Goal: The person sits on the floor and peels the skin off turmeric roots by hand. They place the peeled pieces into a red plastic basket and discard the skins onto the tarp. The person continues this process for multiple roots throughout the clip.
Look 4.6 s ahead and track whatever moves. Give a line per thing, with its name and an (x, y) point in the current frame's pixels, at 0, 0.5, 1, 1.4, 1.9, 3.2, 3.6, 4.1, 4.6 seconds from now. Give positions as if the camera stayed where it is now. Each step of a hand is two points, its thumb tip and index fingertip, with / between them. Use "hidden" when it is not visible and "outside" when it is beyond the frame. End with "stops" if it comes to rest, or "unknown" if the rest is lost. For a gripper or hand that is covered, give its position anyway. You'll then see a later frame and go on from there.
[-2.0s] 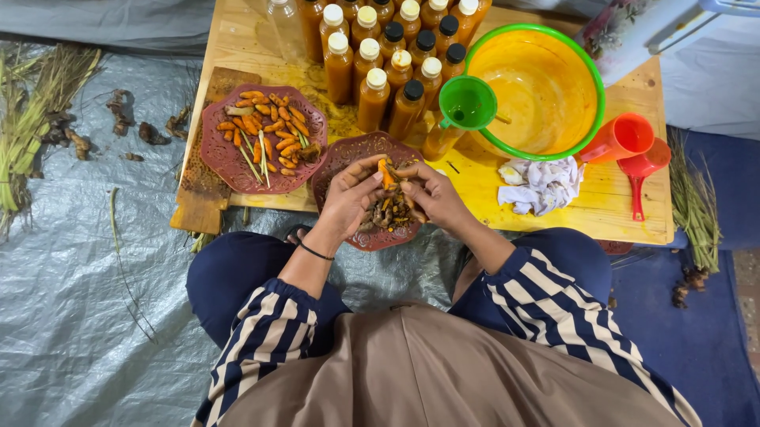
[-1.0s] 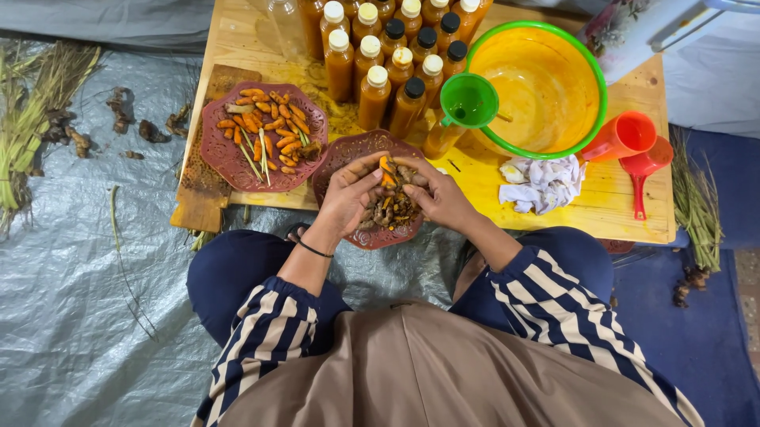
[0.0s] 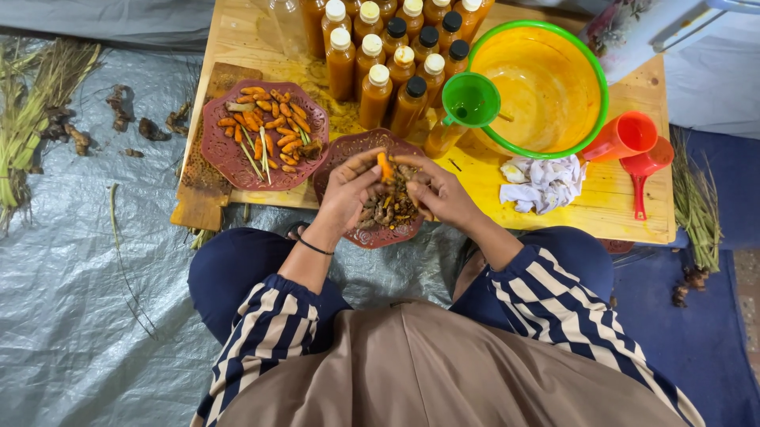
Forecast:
orange turmeric root: (385, 167) (378, 165) (387, 174) (387, 173) (394, 180) (383, 165) (388, 171) (388, 172) (394, 182)

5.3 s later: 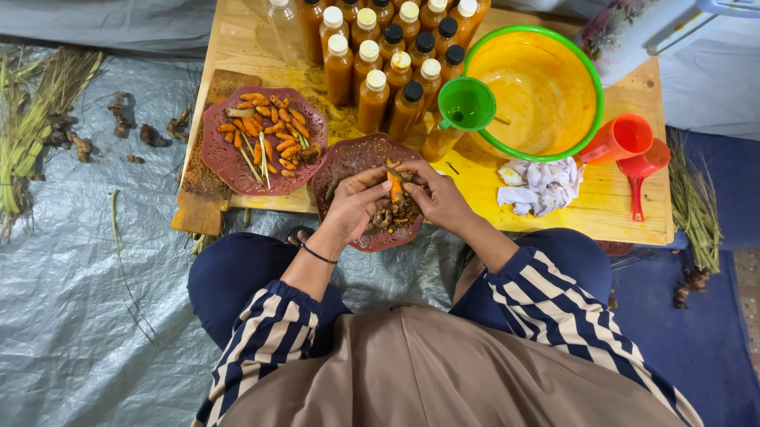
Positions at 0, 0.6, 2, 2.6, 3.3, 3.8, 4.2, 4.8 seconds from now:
orange turmeric root: (394, 186) (387, 174) (379, 168) (386, 177) (391, 181) (379, 170) (376, 167) (383, 176)
left hand: (386, 185)/(389, 170) (381, 176)/(387, 160) (376, 172)/(377, 157) (382, 176)/(384, 160) (386, 181)/(389, 165) (375, 171)/(379, 155) (373, 169)/(378, 152) (378, 175)/(382, 159)

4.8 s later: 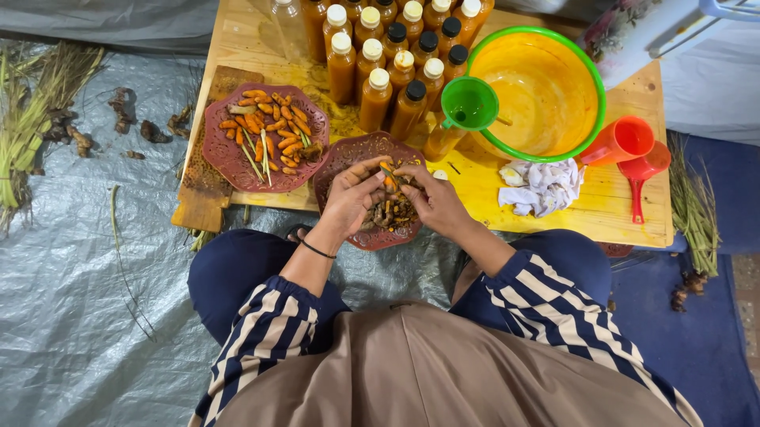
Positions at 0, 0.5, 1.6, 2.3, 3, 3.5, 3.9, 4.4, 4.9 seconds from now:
left hand: (382, 174)/(386, 159) (388, 179)/(392, 164) (387, 183)/(392, 172) (384, 182)/(389, 173) (393, 186)/(390, 171) (390, 185)/(387, 175) (392, 180)/(390, 171) (395, 183)/(393, 175) (381, 172)/(377, 157)

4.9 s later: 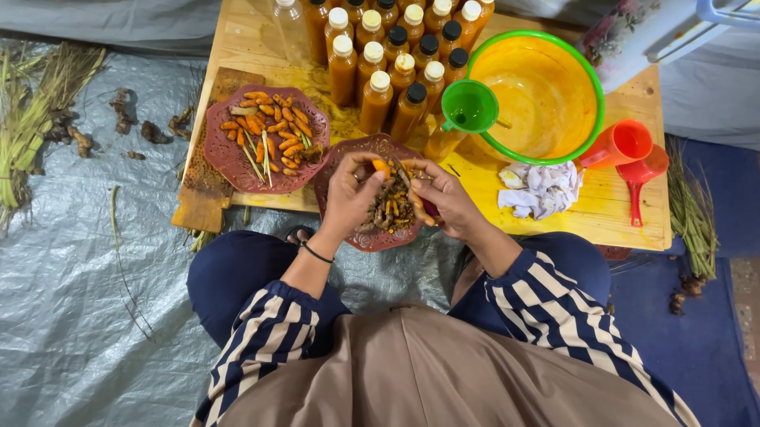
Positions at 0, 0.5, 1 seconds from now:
right hand: (415, 181)/(405, 163) (405, 189)/(398, 172) (404, 193)/(401, 163)

